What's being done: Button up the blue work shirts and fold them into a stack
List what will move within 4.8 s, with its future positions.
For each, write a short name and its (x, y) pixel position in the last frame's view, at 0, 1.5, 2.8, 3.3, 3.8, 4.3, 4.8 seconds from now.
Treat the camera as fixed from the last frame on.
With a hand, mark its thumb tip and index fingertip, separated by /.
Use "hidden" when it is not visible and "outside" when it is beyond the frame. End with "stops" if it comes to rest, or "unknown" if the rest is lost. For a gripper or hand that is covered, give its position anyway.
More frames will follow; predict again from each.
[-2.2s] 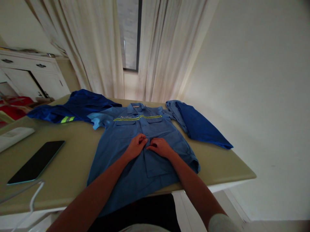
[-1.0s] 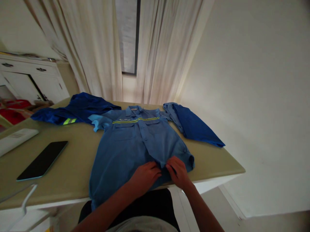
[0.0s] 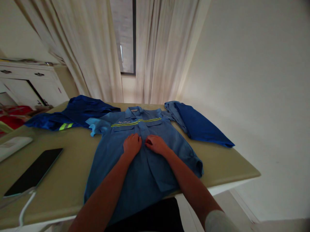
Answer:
left hand: (141, 138)/(139, 141) (145, 137)/(146, 137) (139, 128)/(143, 131) (142, 129)/(142, 129) (141, 128)/(142, 127) (141, 129)/(144, 128) (150, 135)/(150, 129)
right hand: (146, 145)/(146, 144) (146, 140)/(149, 139) (147, 133)/(146, 131) (144, 131)/(143, 131) (143, 129)/(143, 130) (148, 124)/(148, 124) (189, 151)/(193, 151)

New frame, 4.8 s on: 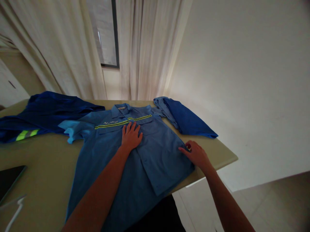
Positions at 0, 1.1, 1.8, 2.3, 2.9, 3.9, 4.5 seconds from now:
left hand: (141, 133)/(141, 127) (81, 133)/(75, 129) (77, 134)/(78, 128) (109, 135)/(106, 130) (134, 137)/(135, 136) (134, 137)/(137, 137) (134, 137)/(136, 129)
right hand: (181, 145)/(185, 145) (128, 133)/(127, 126) (133, 128)/(129, 126) (129, 140)/(134, 135) (139, 134)/(138, 132) (137, 137)/(137, 136) (138, 134)/(137, 136)

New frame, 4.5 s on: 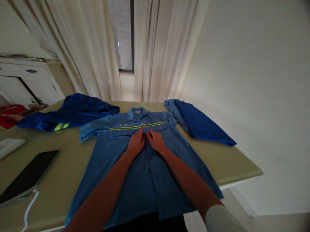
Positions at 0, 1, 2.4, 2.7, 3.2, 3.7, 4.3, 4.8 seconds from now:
light blue short-sleeved work shirt with yellow chest stripe: (145, 150) (144, 150) (143, 139) (143, 139) (143, 141) stops
left hand: (143, 137)/(145, 129) (143, 137)/(145, 136) (142, 126)/(141, 121) (137, 127)/(139, 125) (143, 138)/(144, 136) (144, 140)/(147, 140) stops
right hand: (147, 134)/(146, 136) (146, 134)/(146, 135) (146, 124)/(146, 120) (144, 132)/(146, 130) (153, 136)/(150, 132) (148, 144)/(146, 138) (149, 140)/(148, 138) (150, 139)/(148, 137)

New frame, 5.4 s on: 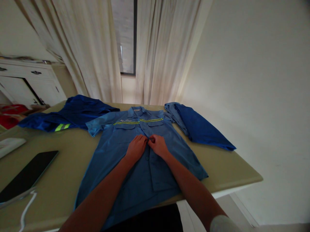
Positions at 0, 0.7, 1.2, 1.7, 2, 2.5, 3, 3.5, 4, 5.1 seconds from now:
left hand: (146, 141)/(147, 142) (144, 141)/(146, 141) (146, 141)/(146, 138) (144, 143)/(147, 141) (144, 144)/(145, 142) (145, 144)/(146, 142) (145, 143)/(145, 143) (144, 151)/(142, 154) (145, 165)/(148, 162) (148, 160)/(150, 162)
right hand: (149, 142)/(148, 140) (148, 141)/(147, 140) (148, 143)/(147, 142) (147, 142)/(147, 141) (147, 142)/(147, 142) (148, 140)/(147, 142) (148, 142)/(146, 141) (146, 162)/(154, 157) (156, 156)/(156, 158) (153, 155)/(154, 162)

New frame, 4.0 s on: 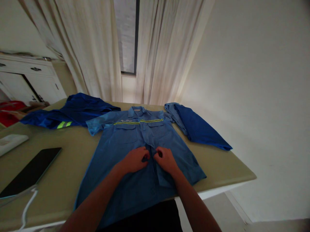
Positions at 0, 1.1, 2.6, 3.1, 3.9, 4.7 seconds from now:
right hand: (157, 155)/(156, 157) (154, 153)/(155, 160) (151, 158)/(149, 157) (153, 157)/(151, 156) (153, 158)/(151, 157) (152, 159)/(149, 157)

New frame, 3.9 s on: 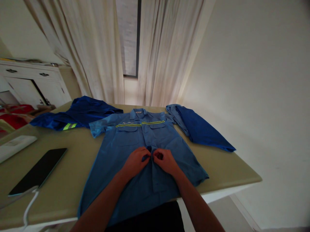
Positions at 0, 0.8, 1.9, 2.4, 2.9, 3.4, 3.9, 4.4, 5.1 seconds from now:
left hand: (148, 157)/(151, 158) (147, 158)/(151, 158) (147, 161)/(147, 161) (146, 160)/(146, 160) (148, 160)/(150, 157) (150, 158)/(148, 159) (150, 158)/(151, 158) (147, 199)/(149, 192) (158, 160)/(157, 157)
right hand: (155, 158)/(153, 158) (153, 160)/(151, 158) (152, 161)/(150, 160) (151, 160)/(150, 160) (152, 158)/(151, 158) (152, 154)/(152, 155) (162, 169)/(162, 163) (177, 185)/(176, 182) (172, 183)/(172, 182)

